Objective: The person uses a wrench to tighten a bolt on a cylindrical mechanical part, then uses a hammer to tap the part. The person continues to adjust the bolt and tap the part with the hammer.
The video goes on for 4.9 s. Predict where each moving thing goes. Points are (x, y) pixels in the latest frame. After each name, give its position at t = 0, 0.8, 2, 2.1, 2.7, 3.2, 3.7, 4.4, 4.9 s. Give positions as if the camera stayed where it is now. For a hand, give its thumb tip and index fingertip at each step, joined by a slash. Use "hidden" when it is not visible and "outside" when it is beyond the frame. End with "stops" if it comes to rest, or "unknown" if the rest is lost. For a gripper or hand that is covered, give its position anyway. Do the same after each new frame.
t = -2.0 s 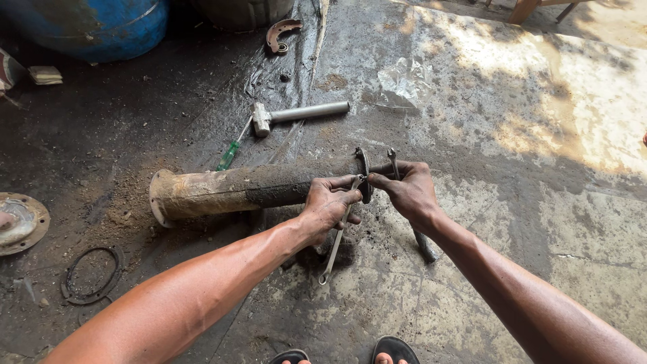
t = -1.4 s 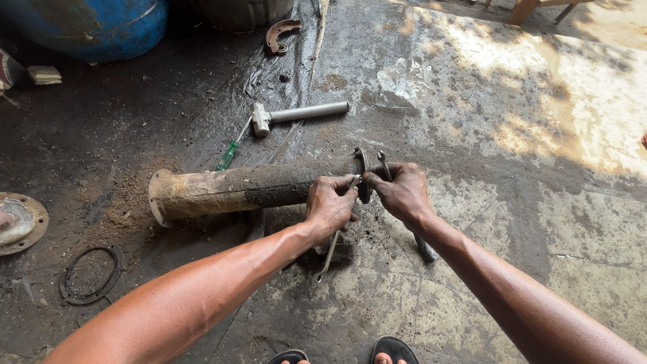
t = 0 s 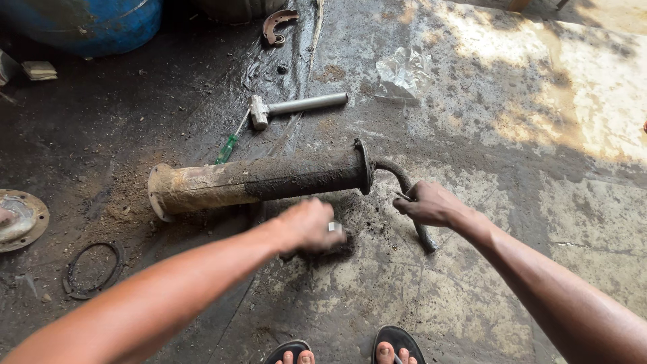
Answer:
rusty flanged metal cylinder with bent pipe: (265, 181) (265, 181) (265, 181) (265, 181) (271, 180) (270, 170) (267, 171) (268, 213) (263, 184)
long silver ring wrench: (333, 227) (287, 224) (287, 196) (271, 187) (108, 196) (155, 142) (149, 182) (125, 235) (127, 225)
dark greasy rag: (326, 246) (329, 177) (373, 144) (357, 160) (407, 192) (408, 191) (404, 138) (410, 230) (396, 179)
left hand: (332, 232)/(317, 233) (329, 180)/(333, 187) (321, 158)/(310, 152) (310, 157)/(299, 161) (165, 169)/(153, 165) (174, 150)/(164, 150) (158, 177)/(145, 190) (161, 193)/(155, 195) (151, 183)/(137, 190)
right hand: (396, 203)/(409, 215) (388, 202)/(392, 205) (371, 152)/(374, 123) (353, 177)/(348, 157) (393, 152)/(409, 146) (391, 141)/(396, 165) (393, 122)/(400, 135) (411, 186)/(411, 201) (395, 144)/(395, 159)

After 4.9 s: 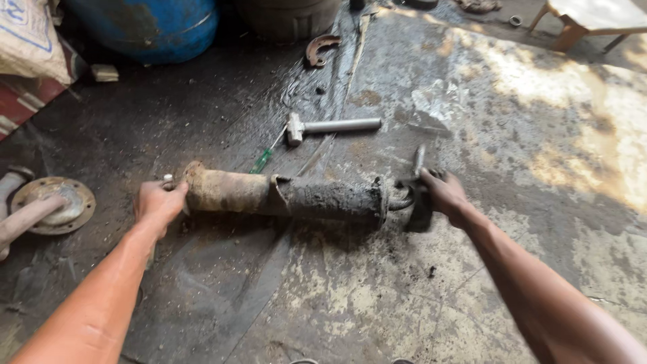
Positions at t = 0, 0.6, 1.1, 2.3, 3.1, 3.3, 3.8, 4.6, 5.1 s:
long silver ring wrench: (160, 222) (333, 277) (350, 283) (364, 274) (365, 270) (364, 271) (364, 271) (367, 273) (364, 267)
short metal spanner: (420, 234) (421, 240) (386, 241) (383, 249) (386, 251) (387, 249) (382, 253) (381, 251) (383, 228)
dark greasy rag: (421, 205) (477, 242) (474, 251) stops
left hand: (186, 185)/(172, 191) (369, 242)/(359, 260) (359, 240)/(367, 249) (365, 243)/(369, 243) (371, 227)/(373, 230) (371, 225)/(373, 228) (372, 224)/(374, 230) (368, 228)/(371, 229) (368, 223)/(368, 221)
right hand: (424, 171)/(422, 186) (419, 245)/(419, 245) (388, 249)/(386, 240) (376, 239)/(370, 243) (381, 235)/(374, 238) (384, 232)/(377, 229) (380, 231)/(372, 234) (377, 234)/(374, 235) (391, 226)/(383, 230)

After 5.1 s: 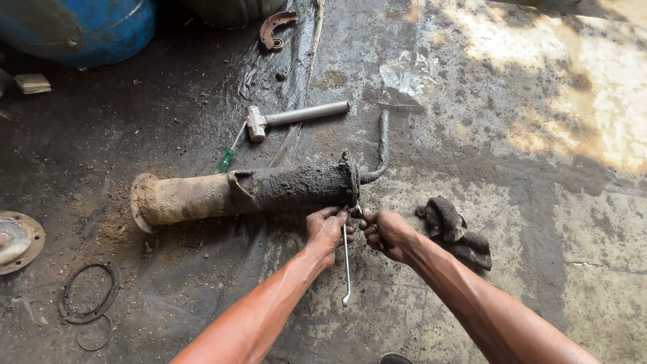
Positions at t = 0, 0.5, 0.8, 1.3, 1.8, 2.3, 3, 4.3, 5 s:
rusty flanged metal cylinder with bent pipe: (251, 192) (251, 192) (251, 192) (251, 192) (251, 192) (251, 192) (251, 192) (251, 202) (249, 214)
long silver ring wrench: (346, 258) (346, 256) (346, 256) (348, 258) (349, 260) (347, 260) (345, 264) (349, 271) (349, 281)
short metal spanner: (362, 215) (367, 227) (370, 225) (370, 228) (360, 215) (363, 235) (377, 229) (363, 217) (363, 221)
left hand: (346, 212)/(346, 210) (346, 215)/(348, 210) (347, 215)/(348, 210) (347, 216)/(348, 211) (348, 216)/(350, 212) (346, 218)/(348, 215) (347, 221)/(347, 215) (342, 227)/(350, 227) (347, 230)/(349, 229)
right hand: (370, 213)/(362, 218) (366, 209)/(359, 216) (367, 204)/(356, 210) (364, 207)/(353, 216) (366, 208)/(359, 220) (356, 214)/(347, 225) (370, 212)/(362, 212) (366, 213)/(362, 230) (363, 215)/(365, 228)

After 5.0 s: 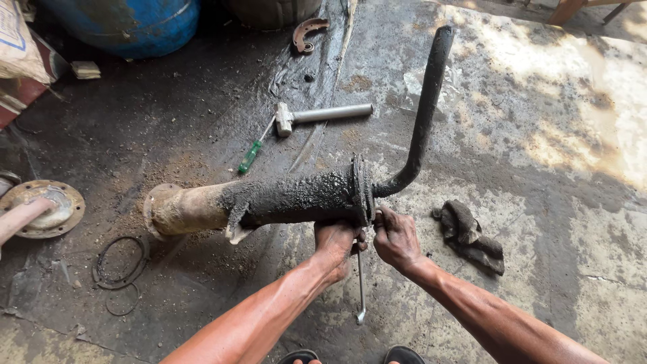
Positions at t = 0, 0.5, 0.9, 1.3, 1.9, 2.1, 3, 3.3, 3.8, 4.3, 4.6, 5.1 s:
rusty flanged metal cylinder with bent pipe: (268, 202) (277, 190) (284, 181) (286, 175) (267, 206) (277, 189) (252, 188) (253, 188) (248, 194) (252, 191) (253, 188) (249, 183)
long silver ring wrench: (360, 275) (308, 288) (248, 199) (220, 210) (137, 170) (169, 181) (285, 147) (287, 144) (285, 146) (284, 143) stops
short metal spanner: (377, 218) (379, 240) hidden hidden hidden (422, 157) (427, 160) (389, 165) hidden hidden hidden (367, 149)
left hand: (360, 225)/(363, 224) (331, 234)/(324, 228) (265, 184)/(252, 203) (279, 161)/(263, 177) (238, 164)/(223, 170) (251, 157)/(241, 162) (360, 195)/(335, 131) (360, 195)/(334, 131) (359, 197)/(336, 132) (357, 190)/(334, 133) (357, 189)/(335, 134) (358, 184)/(335, 130)
right hand: (377, 213)/(378, 226) (383, 233)/(381, 246) (423, 186)/(414, 198) (415, 175)/(412, 187) (413, 181)/(411, 190) (406, 154)/(398, 161) (412, 168)/(421, 154) (389, 171)/(383, 165) (367, 168)/(373, 176) (359, 147)/(363, 161) (351, 145)/(351, 157) (372, 145)/(372, 156)

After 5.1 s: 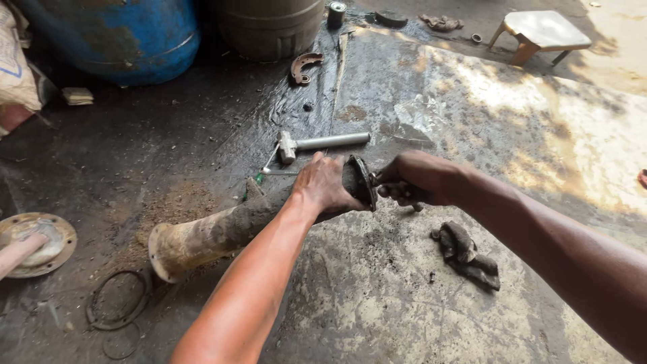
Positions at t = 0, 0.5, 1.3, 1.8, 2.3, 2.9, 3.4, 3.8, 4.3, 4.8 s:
short metal spanner: (378, 182) (381, 171) (340, 166) (382, 173) hidden hidden (389, 175) (390, 178) hidden hidden
left hand: (367, 214)/(340, 163) (369, 214)/(338, 167) (367, 215)/(338, 170) (369, 211)/(339, 166) (366, 209)/(340, 168) (370, 211)/(339, 171) (370, 211)/(340, 171) (370, 212)/(340, 172) (370, 213)/(339, 172) (367, 213)/(331, 183)
right hand: (382, 178)/(383, 188) (372, 169)/(374, 173) (338, 177)/(344, 186) (385, 172)/(387, 175) (368, 182)/(371, 191) (375, 201)/(380, 214) (378, 169)/(376, 184) (382, 172)/(380, 187) (375, 170)/(375, 178) (375, 174)/(379, 190)

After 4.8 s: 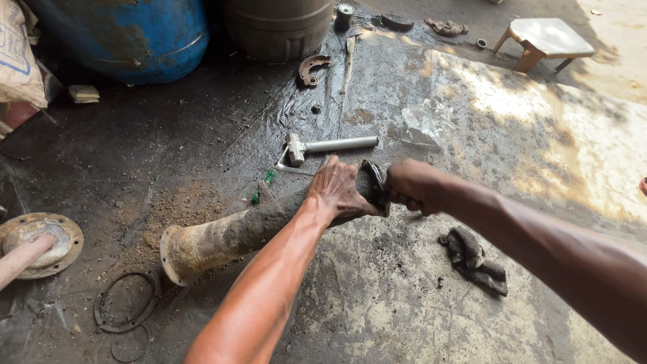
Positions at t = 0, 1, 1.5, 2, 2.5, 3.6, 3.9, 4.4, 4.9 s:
short metal spanner: hidden (404, 175) hidden hidden hidden (397, 229) (399, 169) (384, 168) hidden
left hand: (379, 219)/(343, 187) (380, 213)/(350, 182) (381, 217)/(351, 179) (380, 215)/(347, 179) (382, 215)/(352, 175) (372, 209)/(356, 168) (376, 205)/(347, 180) stops
right hand: (391, 181)/(394, 197) (404, 181)/(408, 187) (402, 172)/(404, 176) (386, 162)/(390, 167) (398, 166)/(397, 167) (400, 231)/(407, 241) (403, 174)/(403, 183) (400, 163)/(405, 167) (392, 175)/(399, 181)

